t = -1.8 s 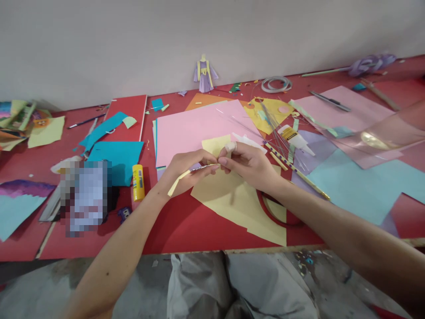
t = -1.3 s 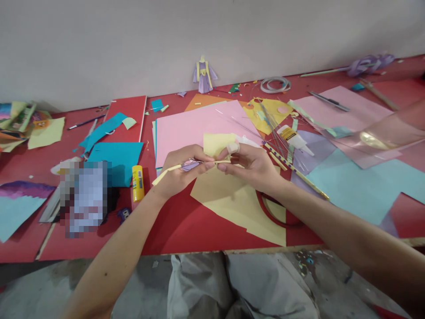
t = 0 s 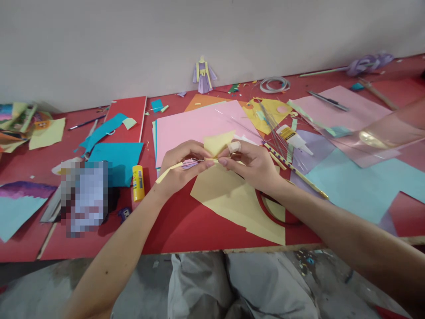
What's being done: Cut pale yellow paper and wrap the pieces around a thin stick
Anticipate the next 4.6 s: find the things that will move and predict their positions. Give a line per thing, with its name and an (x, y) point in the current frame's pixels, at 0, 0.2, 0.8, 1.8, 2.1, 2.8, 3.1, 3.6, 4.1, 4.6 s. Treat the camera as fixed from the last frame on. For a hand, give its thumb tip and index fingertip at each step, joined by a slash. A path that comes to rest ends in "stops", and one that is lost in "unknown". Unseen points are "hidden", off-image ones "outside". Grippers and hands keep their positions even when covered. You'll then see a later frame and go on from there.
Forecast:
small pale yellow paper piece: (218, 145) (218, 145) (218, 145) (220, 150) (221, 151) (222, 155) (222, 154) (222, 152) (223, 154) (225, 156)
right hand: (219, 160)/(220, 161) (220, 160)/(220, 161) (222, 161)/(227, 149) (218, 160)/(222, 159) (218, 160)/(221, 160) (218, 160)/(220, 159) stops

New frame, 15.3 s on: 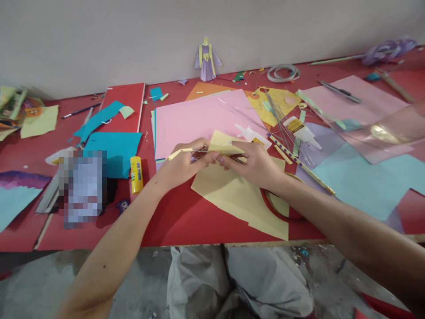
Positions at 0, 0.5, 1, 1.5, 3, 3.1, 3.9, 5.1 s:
thin stick with yellow wrap and purple paper piece: (195, 152) (195, 152) (195, 152) (196, 153) (199, 157) (200, 159) (202, 162) (203, 165)
left hand: (220, 155)/(213, 158) (220, 155)/(213, 159) (220, 155)/(212, 159) (220, 156)/(213, 161) (220, 159)/(212, 164) (220, 160)/(212, 164) (220, 161)/(210, 166) (220, 164)/(208, 167)
right hand: (219, 158)/(218, 160) (218, 159)/(218, 161) (219, 158)/(218, 160) (217, 159)/(224, 164) (219, 158)/(228, 166) (220, 159)/(228, 166) (220, 161)/(230, 167) (222, 163)/(233, 166)

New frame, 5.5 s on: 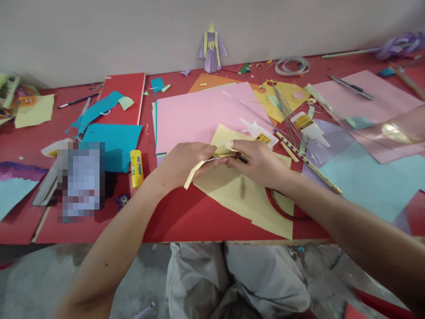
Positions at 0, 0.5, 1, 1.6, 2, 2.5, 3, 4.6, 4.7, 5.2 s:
thin stick with yellow wrap and purple paper piece: (206, 160) (206, 160) (206, 161) (206, 160) (204, 157) (200, 154) (197, 150) (201, 160) stops
small pale yellow paper piece: (227, 152) (227, 152) (228, 152) (229, 153) (232, 155) (234, 153) (236, 146) (238, 146) (240, 143) (241, 136)
left hand: (226, 159)/(211, 163) (225, 159)/(212, 163) (225, 159)/(212, 163) (226, 160)/(213, 162) (226, 157)/(210, 166) (225, 155)/(216, 169) (226, 154)/(219, 171) (225, 158)/(217, 166) unknown
right hand: (226, 158)/(234, 163) (225, 158)/(234, 164) (225, 158)/(234, 163) (223, 158)/(235, 163) (221, 159)/(229, 164) (226, 159)/(226, 169) (229, 150)/(232, 167) (229, 159)/(228, 158) (232, 155)/(235, 163) (232, 148)/(236, 159)

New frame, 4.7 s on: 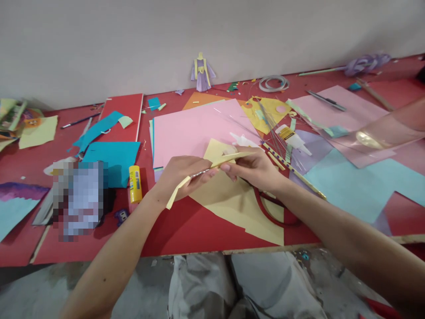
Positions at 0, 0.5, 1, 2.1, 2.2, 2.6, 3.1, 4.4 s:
small pale yellow paper piece: (227, 159) (227, 152) (238, 134) (231, 144) (230, 145) (227, 145) (222, 148) (220, 152)
right hand: (220, 170)/(225, 175) (219, 164)/(225, 172) (236, 140)/(239, 149) (227, 150)/(230, 157) (226, 150)/(229, 159) (226, 150)/(224, 158) (224, 151)/(221, 163) (220, 161)/(217, 165)

